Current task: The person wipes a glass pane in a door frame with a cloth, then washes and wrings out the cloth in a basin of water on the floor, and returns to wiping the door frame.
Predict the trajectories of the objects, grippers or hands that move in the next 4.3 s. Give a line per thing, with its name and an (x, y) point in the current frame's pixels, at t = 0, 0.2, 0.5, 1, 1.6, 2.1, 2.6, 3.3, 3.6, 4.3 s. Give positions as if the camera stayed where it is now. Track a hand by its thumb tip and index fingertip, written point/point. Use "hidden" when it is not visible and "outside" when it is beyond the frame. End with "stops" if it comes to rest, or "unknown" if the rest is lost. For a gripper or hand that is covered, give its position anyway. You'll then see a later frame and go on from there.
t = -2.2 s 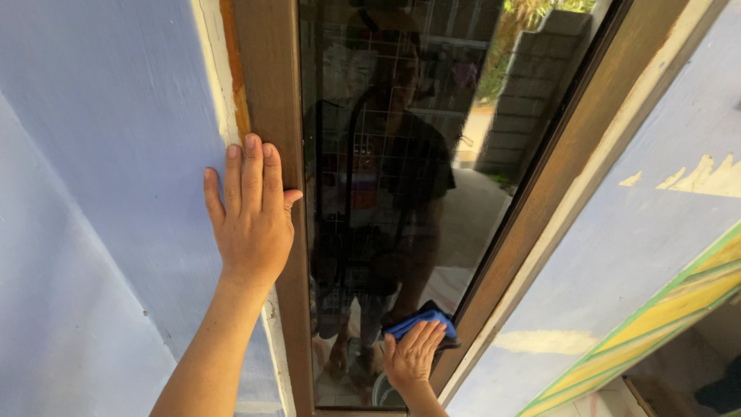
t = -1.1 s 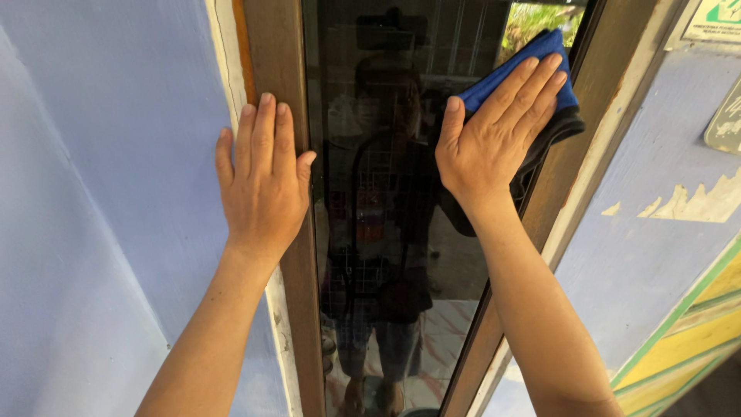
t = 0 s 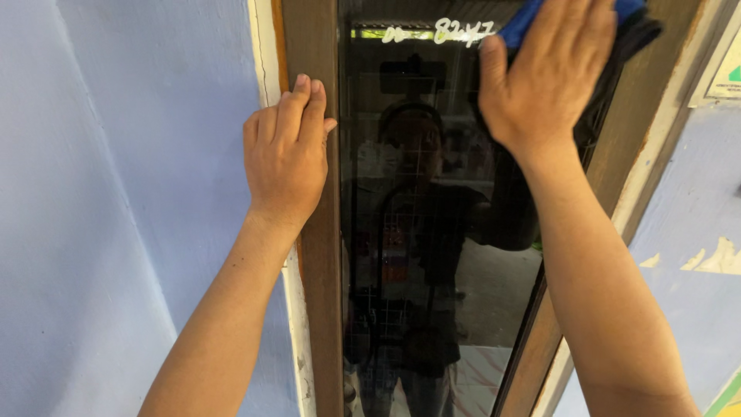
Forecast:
blue cloth with black edging: (573, 25) (559, 27) (401, 52) (371, 185) (399, 306) (392, 165) outside outside outside outside
left hand: (333, 116)/(318, 82) (334, 120)/(323, 92) (341, 129)/(327, 100) (326, 194)/(314, 159) (327, 238)/(314, 209) (325, 116)/(306, 72) (313, 24)/outside (315, 10)/outside (311, 12)/outside (306, 24)/outside
right hand: (495, 35)/outside (473, 26)/outside (342, 81)/outside (332, 245)/(343, 179) (407, 351)/(376, 320) (384, 210)/(375, 150) (404, 34)/outside (344, 49)/outside outside outside

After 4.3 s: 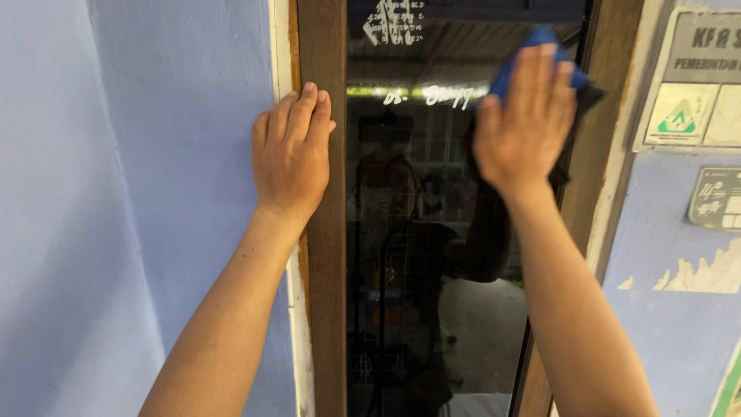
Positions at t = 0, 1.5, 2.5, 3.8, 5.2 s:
blue cloth with black edging: (542, 76) (392, 316) (392, 242) (510, 162) (527, 151)
left hand: (331, 119)/(323, 93) (339, 274)/(329, 247) (332, 278)/(320, 251) (323, 275)/(309, 253) (334, 233)/(325, 211)
right hand: (478, 96)/(515, 45) (402, 358)/(367, 328) (394, 297)/(376, 255) (454, 172)/(500, 133) (483, 152)/(539, 122)

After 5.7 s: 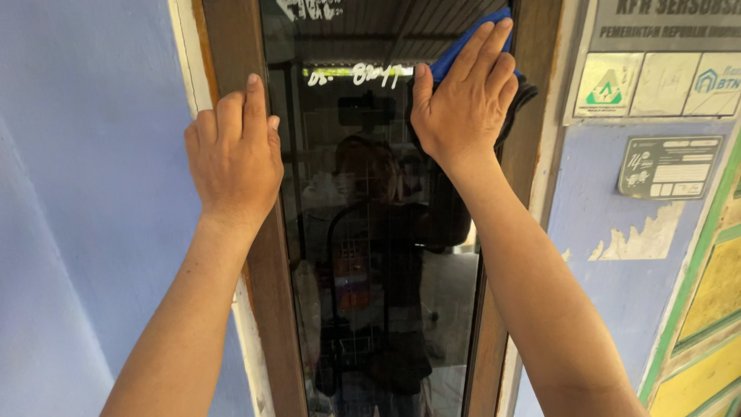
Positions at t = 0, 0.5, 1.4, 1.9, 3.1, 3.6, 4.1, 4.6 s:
blue cloth with black edging: (480, 67) (475, 51) (408, 268) (356, 350) outside outside outside outside
left hand: (275, 121)/(257, 84) (272, 105)/(257, 70) (286, 247)/(276, 222) (289, 293)/(282, 270) (286, 349)/(292, 326) outside outside outside
right hand: (423, 68)/(489, 28) (420, 68)/(483, 20) (402, 313)/(397, 267) (351, 400)/(336, 357) outside outside outside outside

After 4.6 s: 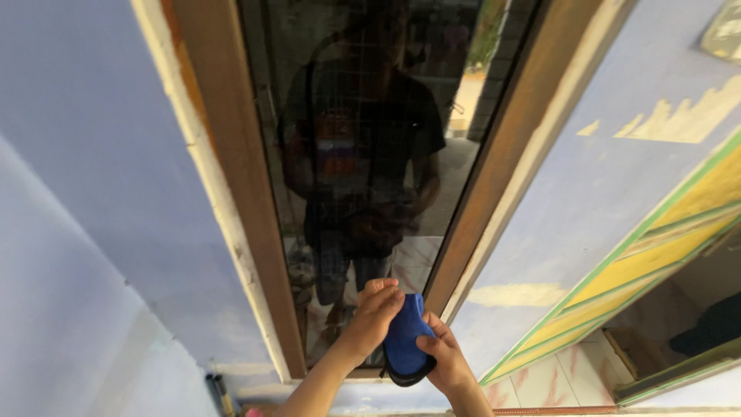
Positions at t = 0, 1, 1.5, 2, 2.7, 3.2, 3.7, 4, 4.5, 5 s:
blue cloth with black edging: (408, 339) (669, 62) outside (564, 109) (528, 138) (582, 106) (581, 102) (504, 202) (542, 143) (492, 218)
left hand: (402, 295)/(408, 300) (667, 23)/outside outside (557, 116)/(575, 96) (456, 105)/(477, 74) (259, 71)/(253, 28) (258, 81)/(266, 42) (255, 111)/(261, 75) (268, 162)/(262, 142) (272, 185)/(259, 152)
right hand: (420, 336)/(417, 328) (662, 65)/(690, 13) (638, 4)/outside (554, 136)/(560, 115) (543, 159)/(548, 122) (591, 126)/(594, 88) (592, 120)/(595, 85) (514, 213)/(513, 189) (545, 170)/(547, 138) (499, 229)/(497, 208)

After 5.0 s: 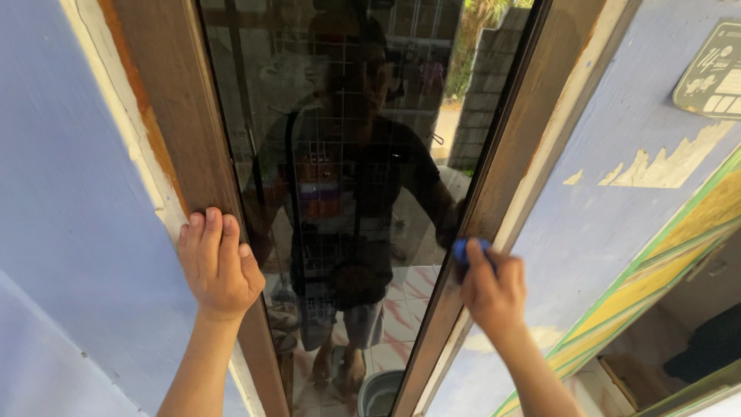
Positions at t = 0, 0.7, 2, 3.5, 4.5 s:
blue cloth with black edging: (468, 255) (454, 301) (509, 145) outside (458, 246)
left hand: (243, 246)/(228, 215) (246, 254)/(232, 223) (234, 231)/(229, 215) (211, 71)/(185, 42) (210, 166)/(192, 144)
right hand: (477, 265)/(471, 245) (462, 307)/(454, 291) (526, 151)/(513, 131) outside (466, 265)/(456, 243)

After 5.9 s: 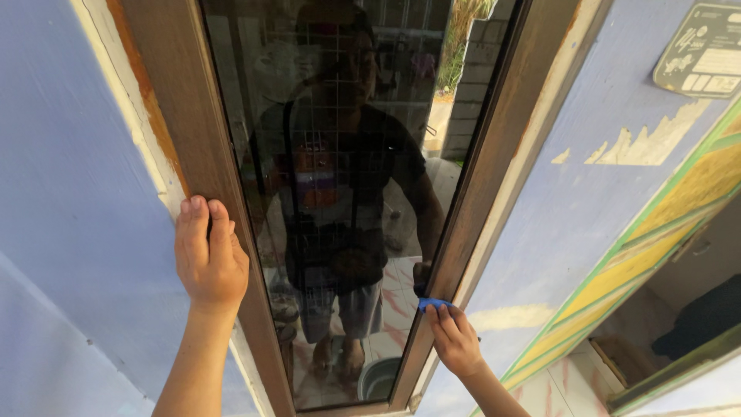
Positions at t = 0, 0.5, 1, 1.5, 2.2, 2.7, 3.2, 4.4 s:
blue cloth with black edging: (435, 308) (471, 299) (490, 178) (468, 237) (434, 333) (413, 349) (400, 360) outside
left hand: (231, 219)/(217, 200) (228, 230)/(220, 215) (247, 242)/(237, 223) (252, 261)/(238, 241) (258, 270)/(246, 250) (396, 349)/(391, 339) (385, 351)/(376, 352) outside
right hand: (441, 326)/(432, 305) (489, 280)/(492, 276) (494, 191)/(493, 175) (473, 256)/(460, 238) (439, 349)/(429, 329) (420, 350)/(419, 328) (408, 366)/(404, 354) outside/(494, 407)

